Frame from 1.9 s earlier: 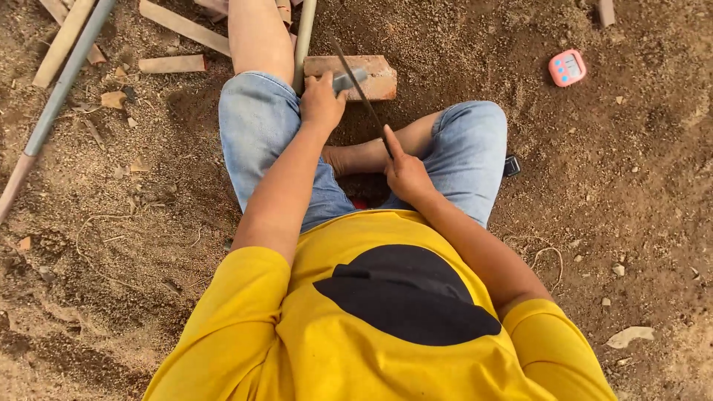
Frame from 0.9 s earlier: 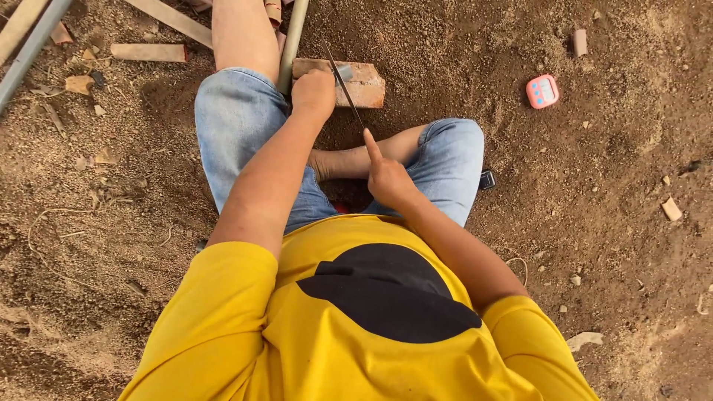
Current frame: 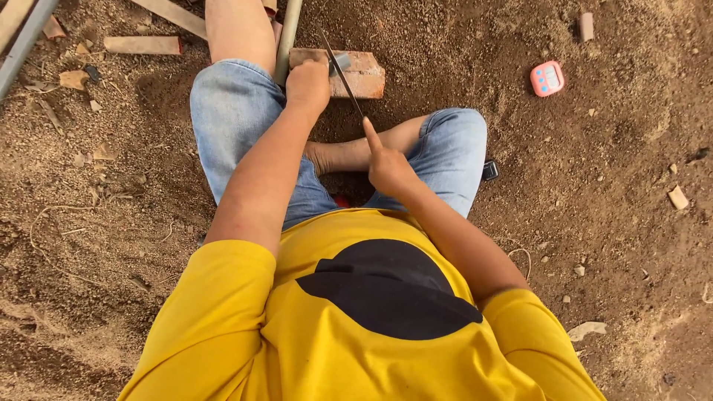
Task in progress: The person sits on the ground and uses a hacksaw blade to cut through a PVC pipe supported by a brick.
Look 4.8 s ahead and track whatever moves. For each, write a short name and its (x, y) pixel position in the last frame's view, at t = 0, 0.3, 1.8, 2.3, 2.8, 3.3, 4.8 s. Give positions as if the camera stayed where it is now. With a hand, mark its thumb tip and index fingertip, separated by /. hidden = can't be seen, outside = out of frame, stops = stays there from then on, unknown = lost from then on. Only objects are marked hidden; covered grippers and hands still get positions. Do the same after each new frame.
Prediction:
hacksaw blade with black handle: (346, 85) (345, 85) (350, 95) (352, 96) (352, 92) (351, 90) (344, 68)
left hand: (318, 75)/(318, 61) (318, 75)/(320, 65) (323, 80)/(321, 63) (324, 80)/(324, 66) (329, 82)/(324, 65) (327, 81)/(325, 69) (326, 79)/(327, 73)
right hand: (376, 161)/(371, 118) (374, 163)/(368, 120) (375, 173)/(372, 132) (375, 172)/(372, 131) (381, 167)/(376, 125) (378, 166)/(375, 124) (369, 147)/(369, 112)

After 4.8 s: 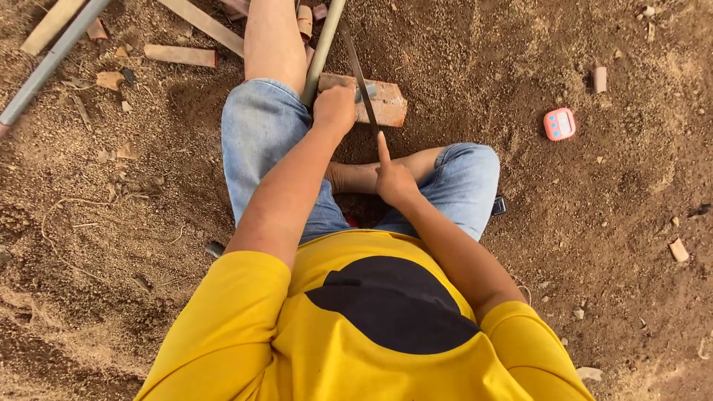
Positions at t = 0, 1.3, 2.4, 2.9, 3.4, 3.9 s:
hacksaw blade with black handle: (363, 90) (366, 110) (362, 91) (361, 89) (361, 90) (368, 101)
right hand: (380, 167)/(383, 134) (381, 187)/(382, 151) (379, 171)/(378, 135) (377, 168)/(377, 130) (379, 169)/(378, 131) (382, 184)/(389, 148)

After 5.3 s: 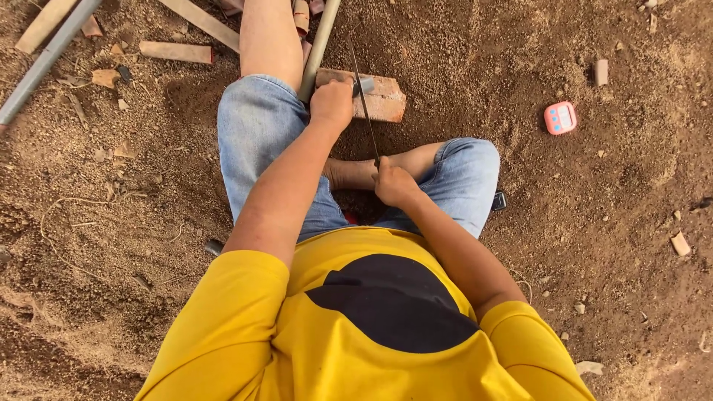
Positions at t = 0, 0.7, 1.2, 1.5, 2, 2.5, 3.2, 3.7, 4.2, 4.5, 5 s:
hacksaw blade with black handle: (364, 104) (361, 91) (363, 95) (365, 99) (370, 108) (373, 124) (375, 128) (370, 119) (366, 105) (367, 127) (368, 113)
right hand: (377, 175)/(385, 160) (376, 162)/(387, 150) (373, 163)/(386, 154) (376, 168)/(389, 156) (386, 175)/(396, 165) (389, 192)/(392, 173) (388, 186)/(392, 166) (390, 186)/(393, 155) (384, 179)/(389, 148) (380, 186)/(385, 159) (385, 184)/(389, 151)

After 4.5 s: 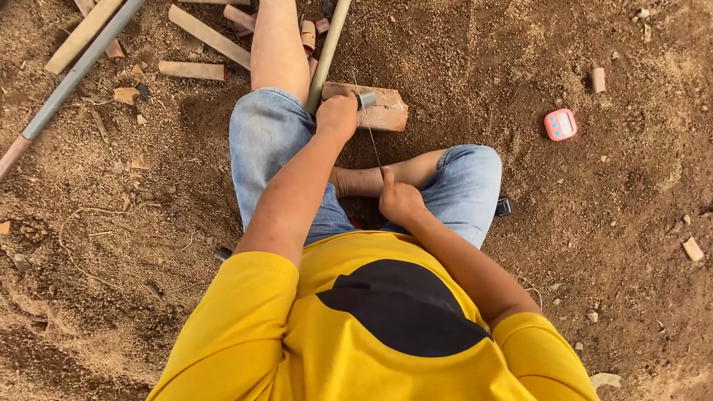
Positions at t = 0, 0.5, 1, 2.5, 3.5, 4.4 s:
hacksaw blade with black handle: (372, 137) (371, 123) (371, 121) (364, 112) stops
right hand: (386, 193)/(390, 167) (390, 190)/(393, 159) (394, 190)/(397, 166) (383, 179)/(389, 166) (377, 171)/(384, 156) (377, 184)/(385, 168)

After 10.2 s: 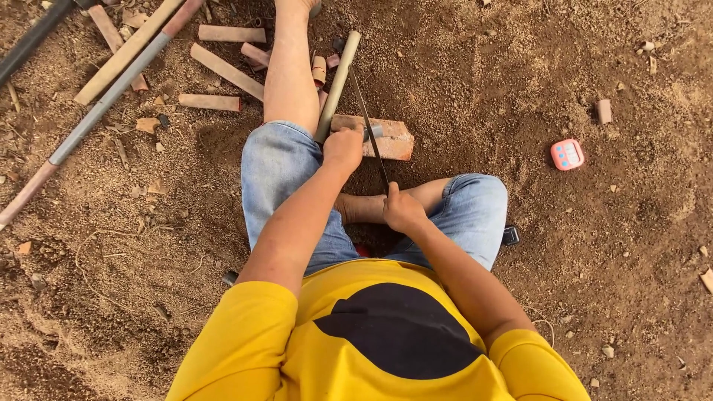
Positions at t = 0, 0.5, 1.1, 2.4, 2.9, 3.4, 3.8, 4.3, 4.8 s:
hacksaw blade with black handle: (369, 128) (369, 126) (371, 136) (371, 133) (372, 132) (371, 130) (373, 140) (374, 142) (375, 147)
right hand: (388, 198)/(395, 187) (386, 195)/(393, 183) (388, 207)/(396, 192) (390, 206)/(395, 192) (389, 202)/(395, 191) (389, 199)/(395, 187) (387, 213)/(396, 198) (387, 211)/(395, 199) (390, 217)/(397, 203)

